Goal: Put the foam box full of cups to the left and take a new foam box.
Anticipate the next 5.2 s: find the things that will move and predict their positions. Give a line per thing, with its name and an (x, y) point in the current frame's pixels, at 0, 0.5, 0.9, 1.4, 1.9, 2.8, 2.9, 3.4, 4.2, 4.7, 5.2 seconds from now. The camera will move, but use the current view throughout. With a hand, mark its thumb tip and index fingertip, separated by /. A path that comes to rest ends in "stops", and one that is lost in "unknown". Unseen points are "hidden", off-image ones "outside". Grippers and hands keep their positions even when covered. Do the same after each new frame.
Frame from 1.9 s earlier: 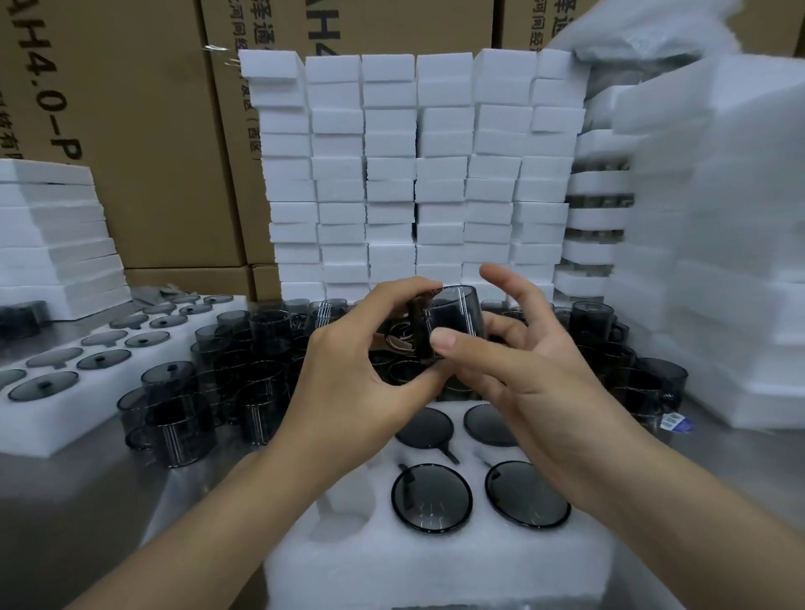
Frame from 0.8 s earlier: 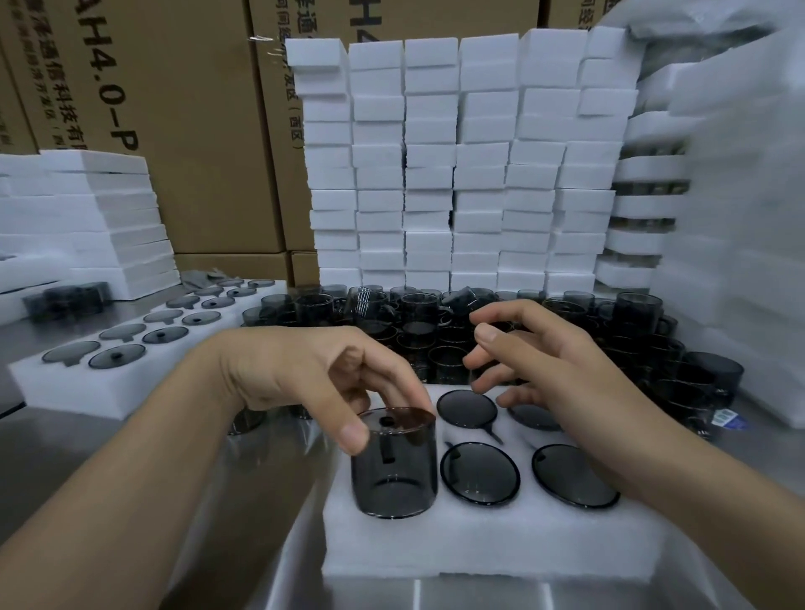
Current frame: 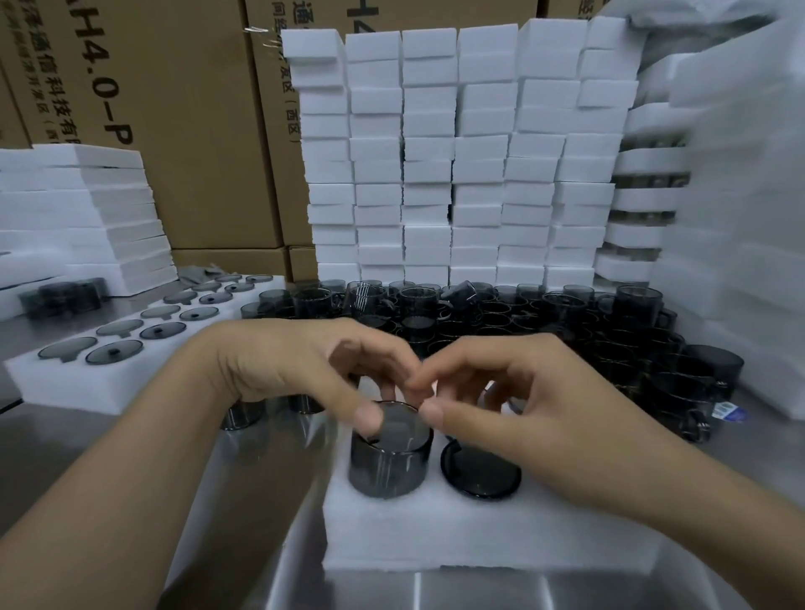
small black glass cup: (390, 450) (382, 459) (382, 466) stops
small black glass cup: hidden hidden hidden hidden hidden (473, 281) (485, 291) (493, 253) (479, 276) (493, 288) (499, 289)
left hand: (382, 424)/(418, 396) (363, 429)/(343, 395) (366, 440)/(347, 402) (319, 310)/(300, 274) (315, 318)/(329, 305) (445, 311)/(467, 307) (458, 324)/(478, 321) (474, 294)/(454, 208) (440, 244)/(468, 242) (446, 255)/(469, 291) (483, 273)/(485, 256)
right hand: (423, 410)/(413, 392) (398, 483)/(415, 477) (386, 501)/(418, 504) (399, 459)/(408, 480) (402, 460)/(413, 482) (495, 318)/(517, 249) (494, 319)/(506, 267) (533, 293)/(539, 232) (491, 317)/(521, 247) (520, 286)/(514, 294) (479, 333)/(511, 262)

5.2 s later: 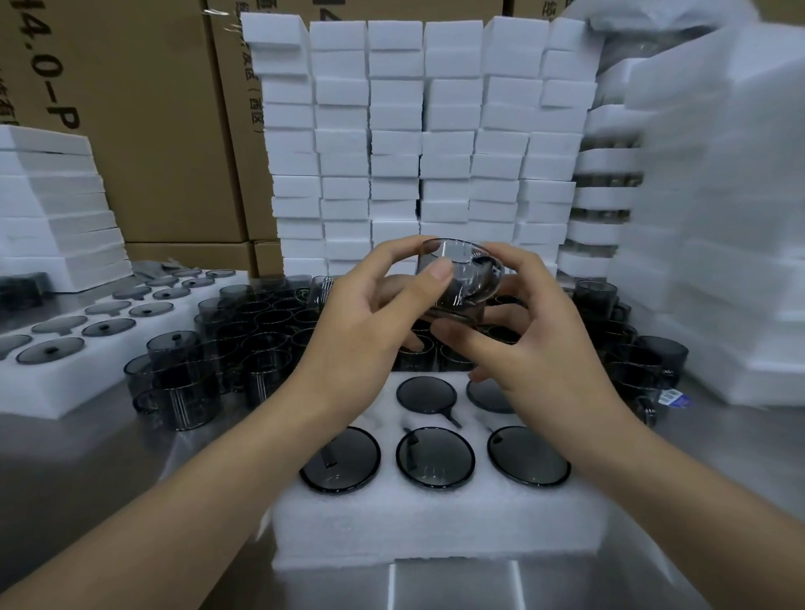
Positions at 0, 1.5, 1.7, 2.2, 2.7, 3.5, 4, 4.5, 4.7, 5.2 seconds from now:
small black glass cup: (455, 279) (439, 297) (430, 296) (376, 341) (349, 370) (355, 383) hidden hidden hidden hidden
left hand: (438, 262)/(443, 247) (420, 255)/(439, 279) (396, 266)/(444, 289) (385, 321)/(411, 293) (341, 389)/(384, 341) (411, 313)/(433, 318) (441, 378)/(443, 349) (446, 348)/(443, 313) (470, 381)/(459, 337) (458, 402)/(468, 355)
right hand: (436, 324)/(468, 252) (430, 334)/(470, 278) (425, 337)/(460, 283) (420, 337)/(436, 286) (440, 319)/(438, 296) (435, 328)/(429, 315) (444, 311)/(439, 294) (469, 293)/(457, 308) (454, 320)/(441, 330) (422, 367)/(397, 343)

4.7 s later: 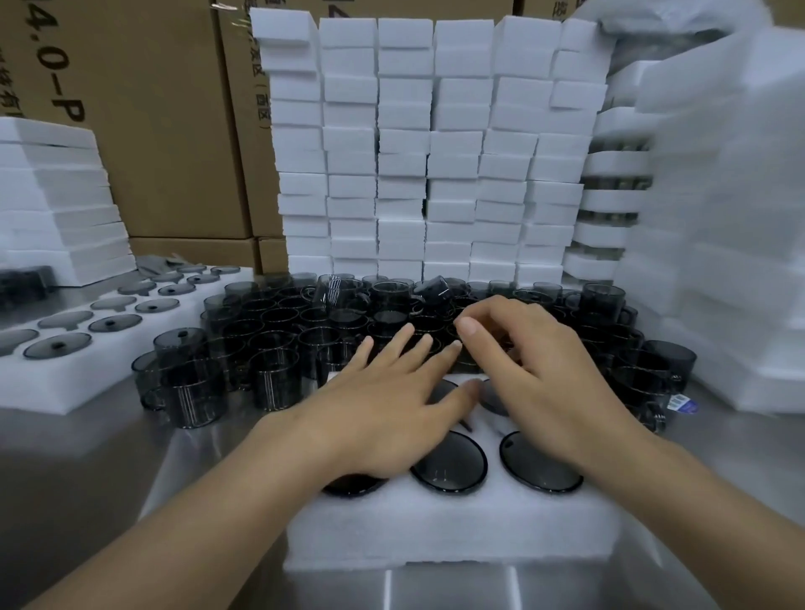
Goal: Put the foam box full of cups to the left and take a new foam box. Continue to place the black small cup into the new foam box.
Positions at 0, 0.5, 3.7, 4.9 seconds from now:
white foam box filled with cups: (450, 479) (450, 479) hidden (171, 256)
left hand: (481, 385)/(468, 340) (468, 405)/(477, 358) unknown
right hand: (466, 323)/(452, 333) (434, 371)/(406, 345) unknown

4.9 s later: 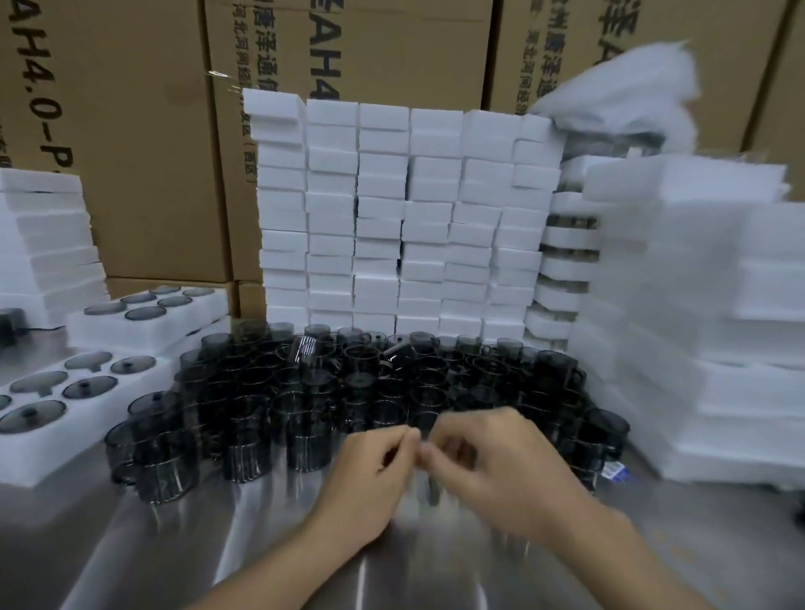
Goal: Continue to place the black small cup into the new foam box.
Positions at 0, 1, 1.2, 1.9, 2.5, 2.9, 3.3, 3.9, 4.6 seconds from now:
white foam box with six slots: (679, 180) (663, 174) (683, 157) (553, 322) (373, 549) (386, 554) stops
small black glass cup: hidden hidden hidden hidden hidden (334, 351) (332, 324) (406, 375) (416, 355)

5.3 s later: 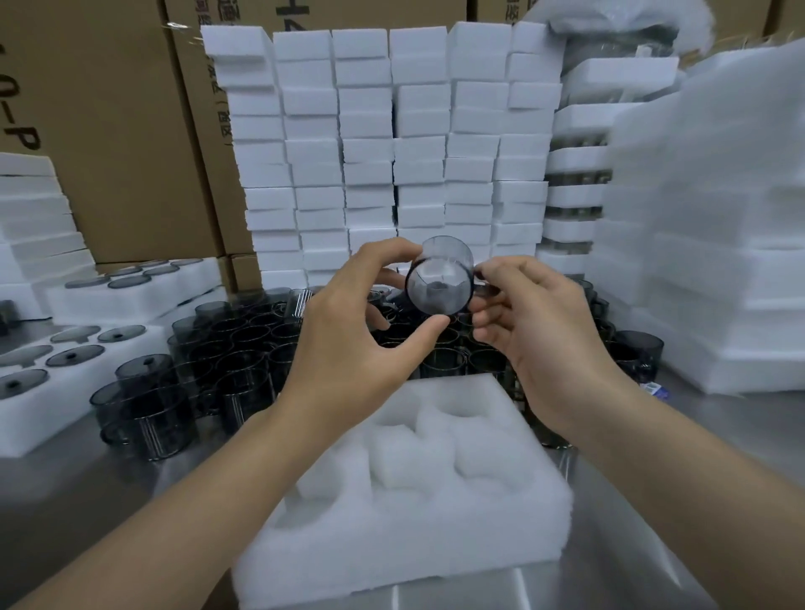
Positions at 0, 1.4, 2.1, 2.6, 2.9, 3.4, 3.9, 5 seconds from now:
small black glass cup: (440, 277) (432, 284) (427, 297) (433, 322) (452, 380) (463, 386) hidden (459, 398)
left hand: (441, 317)/(419, 251) (426, 320)/(415, 243) (435, 331)/(414, 251) (427, 362)/(436, 295) (432, 348)/(470, 338) (451, 369)/(459, 353) (427, 336)/(430, 331) (370, 282)/(400, 317)
right hand: (483, 271)/(474, 278) (412, 331)/(471, 242) (403, 316)/(451, 248) (416, 342)/(434, 319) (429, 393)/(447, 357) (438, 408)/(461, 372) (400, 387)/(405, 351) (482, 332)/(503, 277)

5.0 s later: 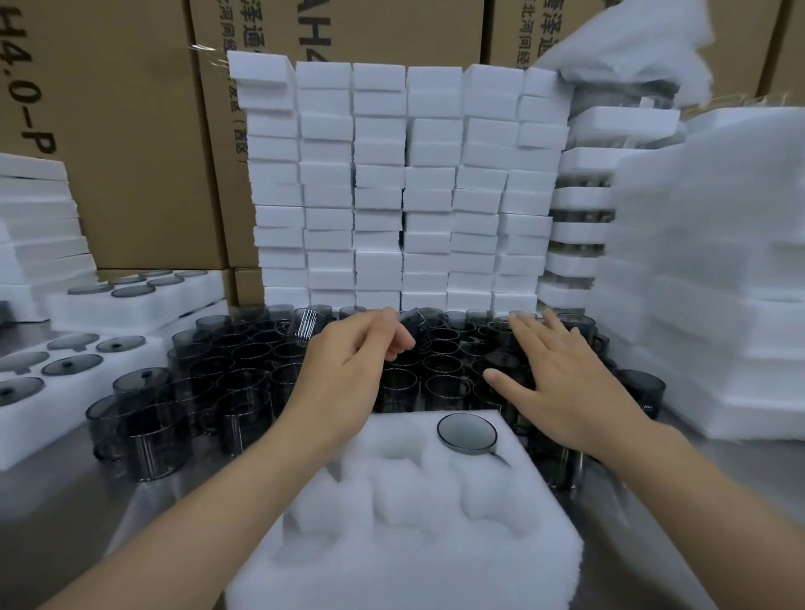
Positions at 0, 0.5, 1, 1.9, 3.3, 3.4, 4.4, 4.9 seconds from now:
small black glass cup: hidden (502, 340) (457, 277) (443, 316) (425, 326) (419, 323) (434, 320) (428, 320)
left hand: (382, 310)/(409, 346) (385, 312)/(411, 355) (424, 351)/(420, 290) (428, 349)/(431, 270) (414, 302)/(420, 304) (408, 299)/(424, 301) (408, 310)/(428, 316) (412, 306)/(440, 334)
right hand: (488, 365)/(510, 310) (483, 363)/(484, 369) (442, 338)/(442, 304) (454, 351)/(455, 268) (423, 370)/(451, 296) (418, 376)/(448, 295) (424, 362)/(446, 302) (424, 365)/(448, 301)

